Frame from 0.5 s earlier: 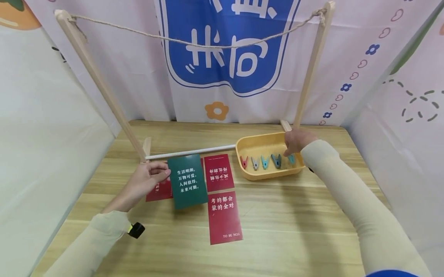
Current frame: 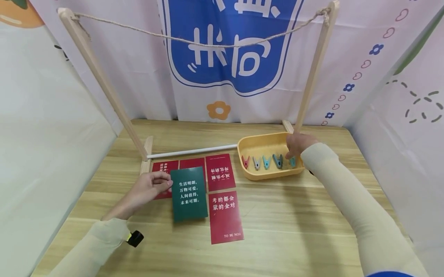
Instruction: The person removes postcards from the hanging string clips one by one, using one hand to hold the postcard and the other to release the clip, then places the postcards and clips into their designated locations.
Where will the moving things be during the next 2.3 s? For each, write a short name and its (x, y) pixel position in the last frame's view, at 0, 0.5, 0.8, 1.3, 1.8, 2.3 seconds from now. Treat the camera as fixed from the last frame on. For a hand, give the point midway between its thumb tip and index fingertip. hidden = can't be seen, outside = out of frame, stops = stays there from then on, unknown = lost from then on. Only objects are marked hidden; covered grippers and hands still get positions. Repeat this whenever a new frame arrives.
green postcard with white text: (189, 194) (187, 201) (188, 207) (188, 215) (190, 219) (191, 221)
left hand: (167, 182) (166, 189) (166, 194) (168, 201) (171, 205) (171, 208)
right hand: (282, 155) (281, 158) (281, 156) (280, 154) (276, 152) (268, 156)

